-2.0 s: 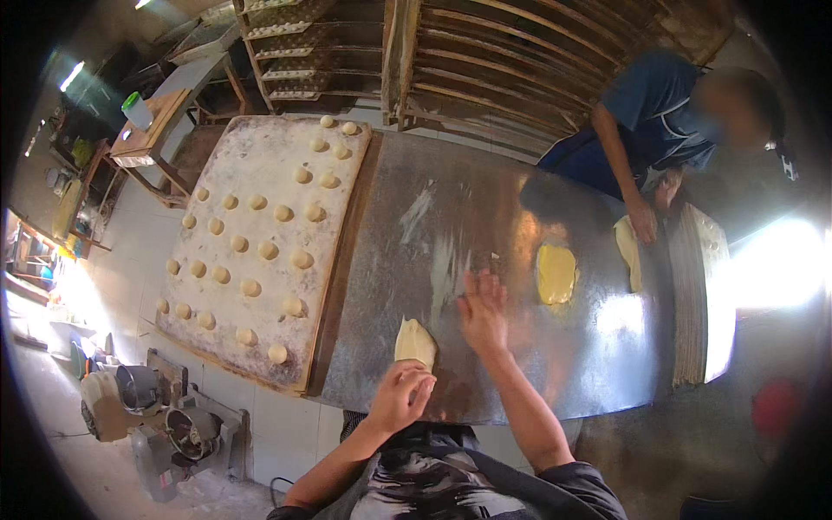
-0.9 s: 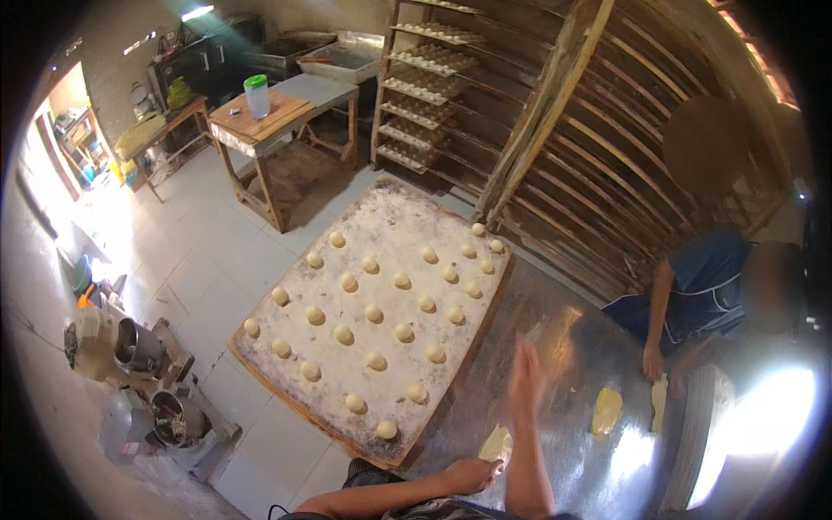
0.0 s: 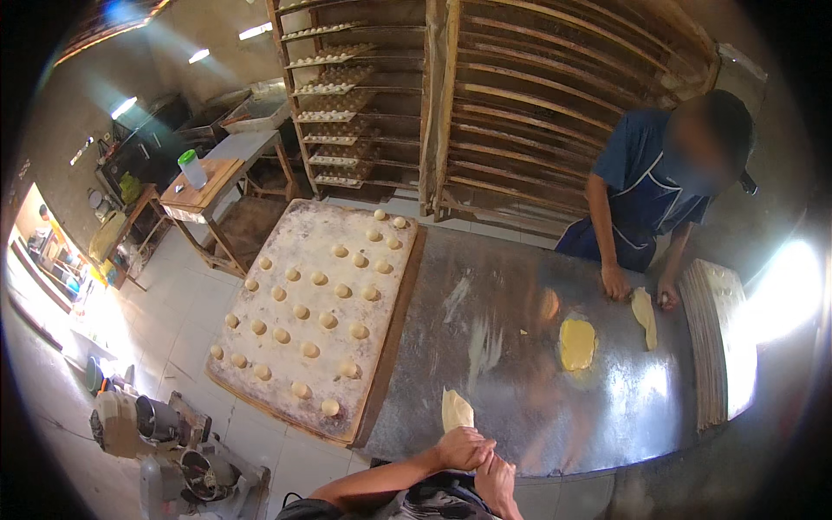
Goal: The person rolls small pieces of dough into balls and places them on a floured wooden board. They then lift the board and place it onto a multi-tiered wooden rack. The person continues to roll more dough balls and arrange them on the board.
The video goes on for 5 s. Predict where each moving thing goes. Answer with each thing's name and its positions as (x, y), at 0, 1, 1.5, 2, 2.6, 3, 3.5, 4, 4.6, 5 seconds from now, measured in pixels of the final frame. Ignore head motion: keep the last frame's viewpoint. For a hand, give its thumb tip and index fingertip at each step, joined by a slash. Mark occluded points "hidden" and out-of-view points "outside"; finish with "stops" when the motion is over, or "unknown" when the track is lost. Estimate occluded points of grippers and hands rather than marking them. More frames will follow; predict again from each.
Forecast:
small dough ball: hidden hidden hidden hidden hidden hidden (518, 391) (353, 222) stops
left hand: (488, 454)/(484, 452) (518, 420)/(510, 425) (464, 428)/(453, 426) (454, 428)/(453, 426) (451, 428)/(454, 423) (451, 430)/(455, 425) (486, 453)/(486, 437) (468, 453)/(479, 440) (459, 474)/(483, 449) (490, 444)/(486, 446)
right hand: (480, 457)/(481, 469) (520, 411)/(513, 421) (493, 408)/(508, 382) (516, 420)/(525, 395) (503, 411)/(514, 386) (518, 382)/(529, 357) (507, 392)/(516, 376) (360, 218)/(371, 197) (474, 443)/(459, 451) (479, 461)/(479, 461)

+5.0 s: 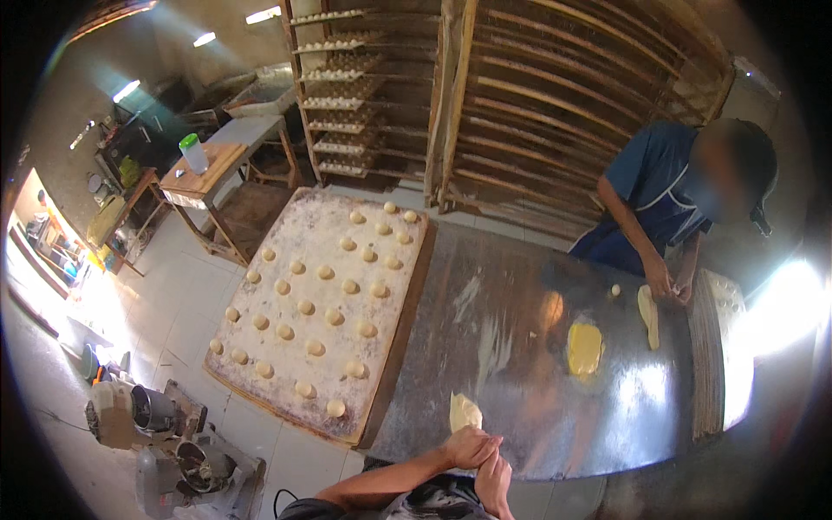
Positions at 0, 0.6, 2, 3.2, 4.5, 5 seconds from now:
small dough ball: hidden hidden (528, 405) (365, 204) stops
left hand: (497, 446)/(491, 448) (495, 433)/(498, 423) (436, 426)/(440, 427) (471, 435)/(477, 425) (505, 431)/(505, 428) (457, 427)/(462, 425)
right hand: (484, 462)/(482, 462) (487, 429)/(497, 399) (520, 394)/(538, 369) (398, 229)/(404, 225) (513, 445)/(520, 429) (507, 396)/(522, 373)

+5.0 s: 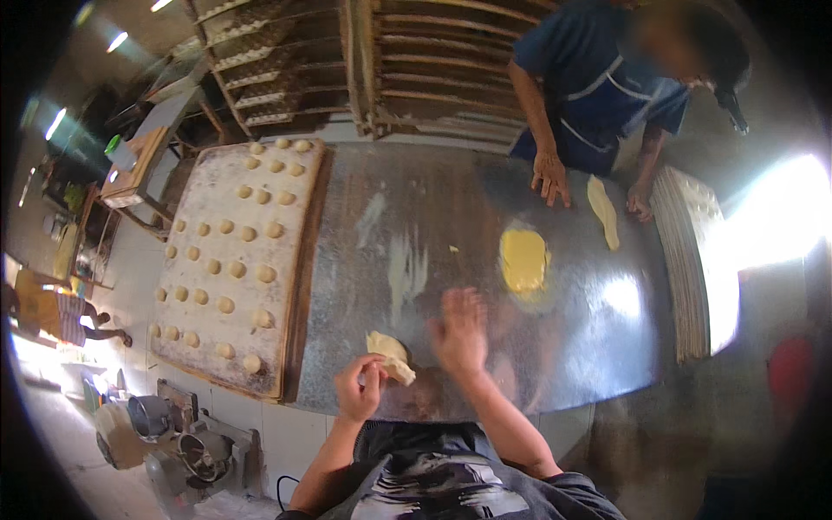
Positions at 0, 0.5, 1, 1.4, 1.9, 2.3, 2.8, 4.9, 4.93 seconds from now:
large lump of dough: (390, 356) (388, 357) (388, 357) (388, 357) (388, 357) (410, 351) (405, 357) (385, 358) (381, 358)
small dough ball: hidden hidden hidden hidden hidden (422, 293) (219, 193) stops
small dough ball: hidden hidden hidden hidden hidden hidden hidden (440, 394) (441, 415)
left hand: (377, 367)/(384, 364) (359, 373)/(366, 370) (366, 372)/(374, 366) (350, 372)/(357, 367) (348, 374)/(356, 369) (438, 384)/(434, 361) (413, 382)/(417, 372) (428, 359)/(422, 351) (407, 347)/(402, 342)
right hand: (440, 323)/(453, 295) (467, 331)/(479, 303) (420, 354)/(420, 328) (447, 335)/(450, 310) (428, 322)/(426, 297) (411, 291)/(419, 279) (254, 185)/(264, 171) (440, 382)/(436, 394) (441, 393)/(440, 403)

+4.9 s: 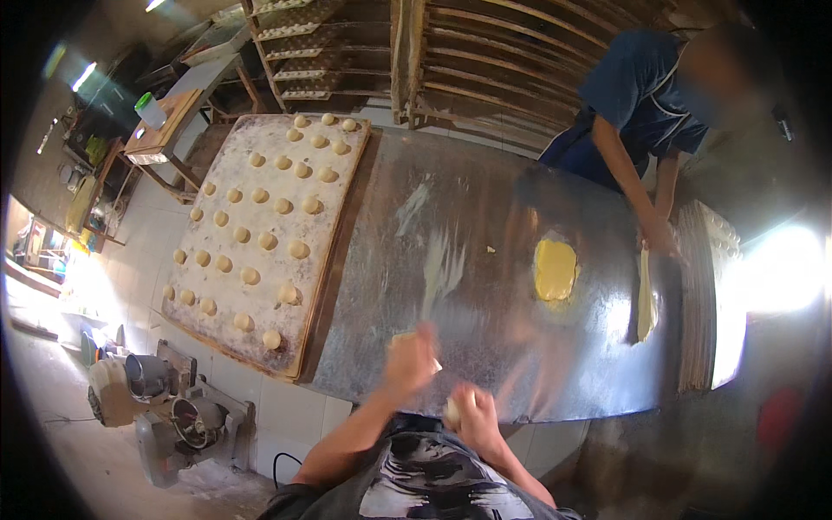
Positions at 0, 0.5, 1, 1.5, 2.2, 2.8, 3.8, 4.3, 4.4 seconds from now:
large lump of dough: (406, 346) (421, 356) (414, 351) (414, 351) (414, 351) (409, 348) (372, 339) (263, 355) (263, 355)
small dough ball: (451, 409) (474, 377) (476, 352) (477, 328) (475, 320) (473, 314) (268, 132) stops
left hand: (433, 338)/(428, 331) (429, 350)/(419, 348) (377, 335)/(381, 339) (366, 346)/(369, 355) (372, 345)/(374, 356) (410, 366)/(409, 350) (431, 366)/(444, 355) (408, 400)/(424, 373) (418, 380)/(430, 351)
right hand: (459, 387)/(455, 397) (465, 360)/(475, 330) (445, 321)/(460, 291) (453, 319)/(471, 288) (458, 299)/(475, 274) (483, 315)/(496, 302) (483, 224)/(495, 220) (467, 331)/(466, 342) (411, 361)/(407, 374)

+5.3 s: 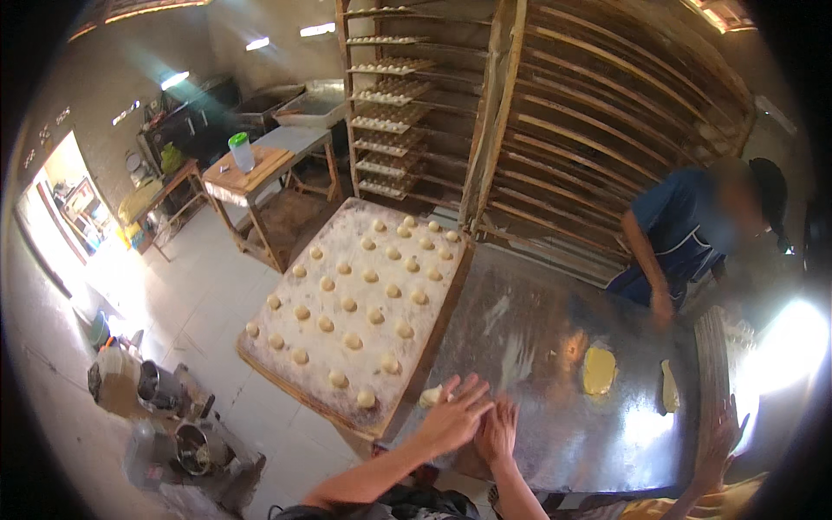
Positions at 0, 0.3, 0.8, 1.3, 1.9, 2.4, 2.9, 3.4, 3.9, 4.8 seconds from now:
large lump of dough: (432, 396) (432, 396) (435, 386) (449, 394) (454, 395) (445, 399) (445, 399) (443, 396) (436, 396) (447, 403)
small dough ball: hidden hidden hidden hidden hidden hidden hidden (530, 382) (388, 206) (388, 210)
left hand: (474, 420)/(485, 404) (500, 443)/(494, 430) (462, 387)/(453, 393) (459, 422)/(453, 419) (449, 405)/(449, 398) (433, 407)/(431, 405) (427, 416)/(425, 415) (454, 418)/(457, 411) (422, 406)/(430, 403) (471, 427)/(453, 427)
right hand: (484, 424)/(494, 406) (515, 442)/(517, 442) (502, 457)/(510, 457) (517, 422)/(538, 405) (513, 418)/(536, 399) (501, 408)/(520, 385) (529, 392)/(541, 373) (521, 379)/(528, 373) (396, 210)/(409, 195) (480, 422)/(468, 430)

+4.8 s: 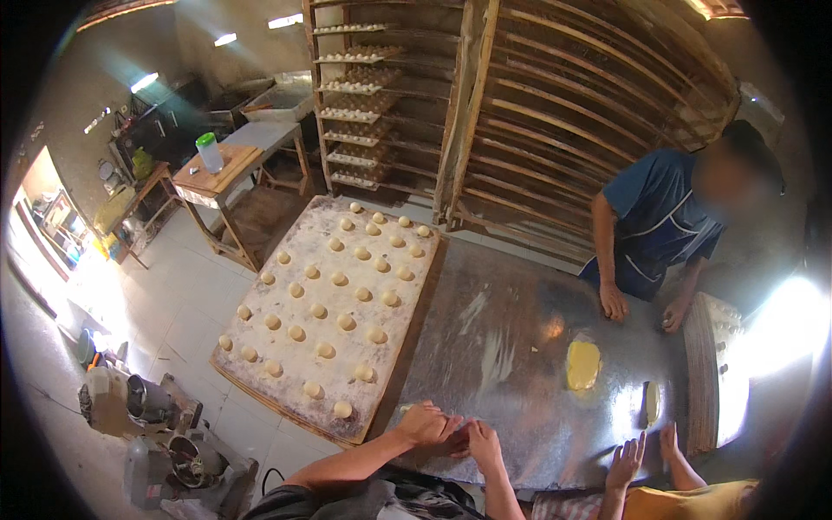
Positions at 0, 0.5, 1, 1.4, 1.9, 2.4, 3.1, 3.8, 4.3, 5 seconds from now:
left hand: (455, 431)/(438, 430) (482, 464)/(499, 436) (461, 421)/(456, 415) (466, 414)/(471, 409) (493, 419)/(483, 414) (436, 399)/(429, 397) (444, 388)/(438, 394) (430, 414)/(420, 414) (426, 417)/(427, 409) (406, 418)/(413, 415)
right hand: (465, 425)/(453, 432) (457, 445)/(454, 432) (484, 459)/(484, 466) (477, 429)/(484, 407) (487, 409)/(477, 422) (482, 431)/(498, 408) (472, 468)/(477, 473) (489, 435)/(500, 413) (490, 412)/(504, 387) (511, 392)/(533, 373)

